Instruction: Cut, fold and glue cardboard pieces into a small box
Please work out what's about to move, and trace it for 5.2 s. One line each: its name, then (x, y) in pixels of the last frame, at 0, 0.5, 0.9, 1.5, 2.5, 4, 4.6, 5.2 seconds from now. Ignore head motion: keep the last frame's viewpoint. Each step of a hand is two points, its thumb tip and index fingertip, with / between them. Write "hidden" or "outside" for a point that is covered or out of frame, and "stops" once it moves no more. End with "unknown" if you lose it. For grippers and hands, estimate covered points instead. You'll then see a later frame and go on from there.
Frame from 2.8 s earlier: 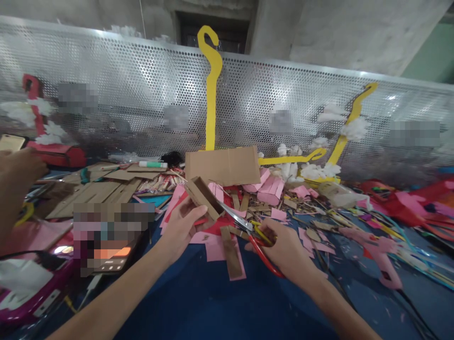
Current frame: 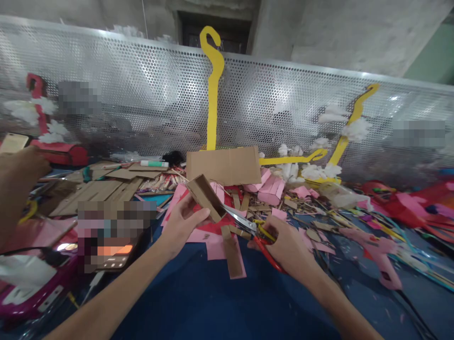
small open cardboard box: (206, 197) (205, 200) (204, 198) (208, 201) (209, 202) (210, 204) (209, 202) (214, 208)
left hand: (210, 209)/(208, 193) (209, 207)/(207, 199) (209, 206)/(205, 199) (212, 211)/(211, 199) (213, 211)/(211, 202) (214, 213)/(211, 204) (214, 212)/(211, 201) (220, 219)/(216, 209)
right hand: (252, 239)/(268, 238) (250, 241)/(268, 239) (250, 237)/(265, 233) (252, 236)/(265, 232) (253, 238)/(268, 239) (254, 237)/(270, 237) (251, 235)/(264, 227) (252, 237)/(270, 236)

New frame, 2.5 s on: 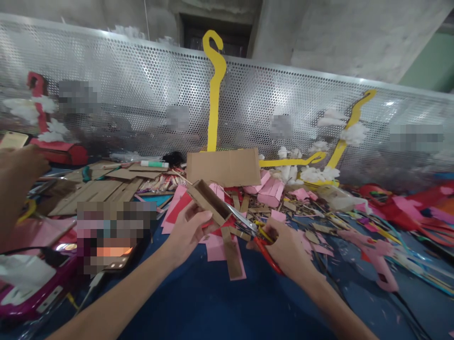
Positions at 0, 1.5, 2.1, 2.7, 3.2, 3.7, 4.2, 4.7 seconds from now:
left hand: (215, 212)/(212, 203) (215, 214)/(212, 205) (216, 213)/(212, 202) (221, 220)/(217, 210) stops
right hand: (253, 240)/(267, 240) (254, 239)/(269, 238) (251, 237)/(264, 228) (251, 238)/(269, 237) (252, 237)/(265, 229) (252, 237)/(269, 236) stops

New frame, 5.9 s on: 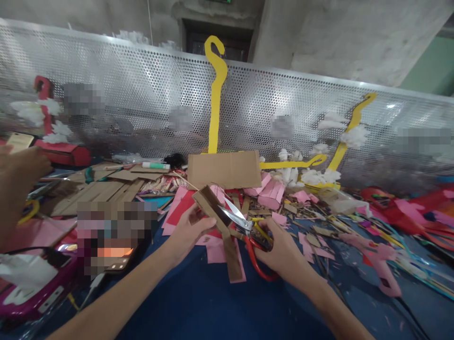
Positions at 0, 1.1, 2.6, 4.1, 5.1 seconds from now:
small open cardboard box: (213, 210) (209, 206) (213, 211) (216, 214) (220, 219)
scissors with red and yellow handles: (252, 232) (248, 233) (244, 230) stops
left hand: (219, 219)/(217, 206) (212, 215)/(212, 206) (218, 221)/(216, 209) (219, 225)/(218, 215) (225, 229)/(224, 211)
right hand: (256, 244)/(256, 230) (255, 248)/(255, 238) (252, 243)/(246, 224) (252, 242)/(247, 225) (250, 245)/(250, 226)

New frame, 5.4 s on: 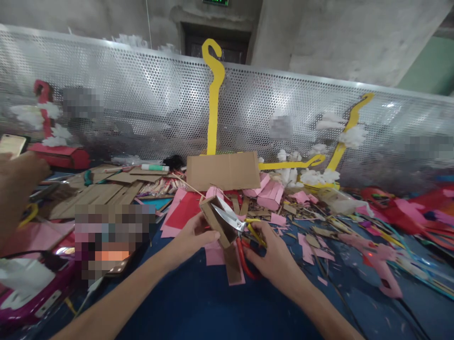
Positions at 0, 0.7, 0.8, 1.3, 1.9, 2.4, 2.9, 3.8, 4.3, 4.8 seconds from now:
small open cardboard box: (219, 221) (218, 223) (218, 223) (218, 222) (217, 222) (217, 221) (217, 222) (211, 215) (210, 217) (205, 215)
left hand: (222, 233)/(224, 215) (221, 233)/(223, 214) (221, 233)/(222, 215) (220, 233)/(223, 218) (221, 232)/(223, 217) (221, 233)/(223, 217) (222, 233)/(222, 217) (206, 228)/(215, 208) (204, 225)/(218, 213) (198, 221)/(214, 215)

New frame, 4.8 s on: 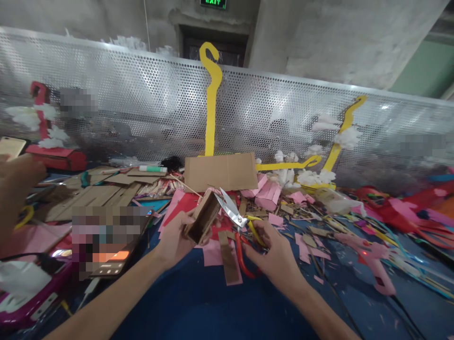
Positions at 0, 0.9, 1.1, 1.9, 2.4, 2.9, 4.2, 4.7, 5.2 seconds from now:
small open cardboard box: (203, 216) (201, 213) (203, 214) (212, 230) (206, 212) (198, 200) (197, 194) (197, 196) (196, 198)
scissors with red and yellow handles: (244, 228) (249, 222) (253, 219) (254, 219) (255, 224) (242, 234) (242, 238) (243, 237) (242, 233)
left hand: (196, 222)/(212, 216) (195, 213)/(210, 211) (195, 208)/(207, 209) (204, 214)/(217, 222) (202, 210)/(214, 209) (201, 205)/(203, 197) (199, 203)/(196, 194) stops
right hand: (246, 241)/(247, 228) (251, 233)/(252, 226) (253, 229)/(257, 223) (253, 229)/(255, 224) (246, 236)/(253, 226) (244, 245)/(245, 231) (243, 247)/(240, 238) (246, 246)/(243, 238) (247, 244)/(245, 236)

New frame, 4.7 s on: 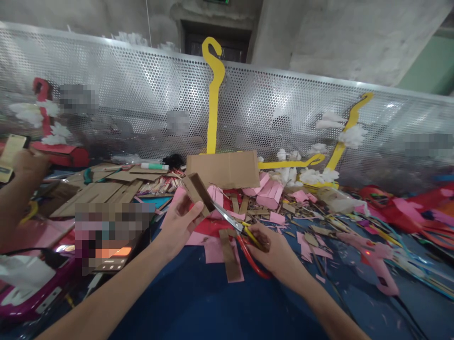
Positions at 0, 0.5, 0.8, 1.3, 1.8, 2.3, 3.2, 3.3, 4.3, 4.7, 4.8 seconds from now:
small open cardboard box: (199, 194) (198, 195) (197, 194) (196, 191) (195, 191) (198, 191) (199, 192) (199, 192) (203, 209) stops
scissors with red and yellow handles: (245, 235) (243, 231) (245, 227) (246, 227) (243, 230) (243, 232) (244, 228) (244, 228) (255, 229) stops
flat cardboard strip: (229, 255) (229, 255) (229, 255) (229, 255) (229, 255) (229, 255) (229, 255) (229, 255) (223, 258) (221, 271) (220, 276)
left hand: (203, 202)/(200, 191) (203, 202)/(200, 189) (202, 201)/(199, 189) (200, 199)/(199, 189) (198, 197)/(197, 187) (201, 199)/(200, 190) (202, 200)/(198, 191) (201, 200)/(198, 191) (211, 208)/(212, 206) stops
right hand: (247, 244)/(245, 236) (249, 242)/(246, 234) (250, 239)/(248, 232) (248, 241)/(252, 225) (248, 242)/(250, 229) (248, 241)/(247, 229) (251, 237)/(248, 229) (251, 236)/(249, 227) (238, 256)/(227, 243) (225, 278)/(227, 270) (227, 276)/(228, 273)

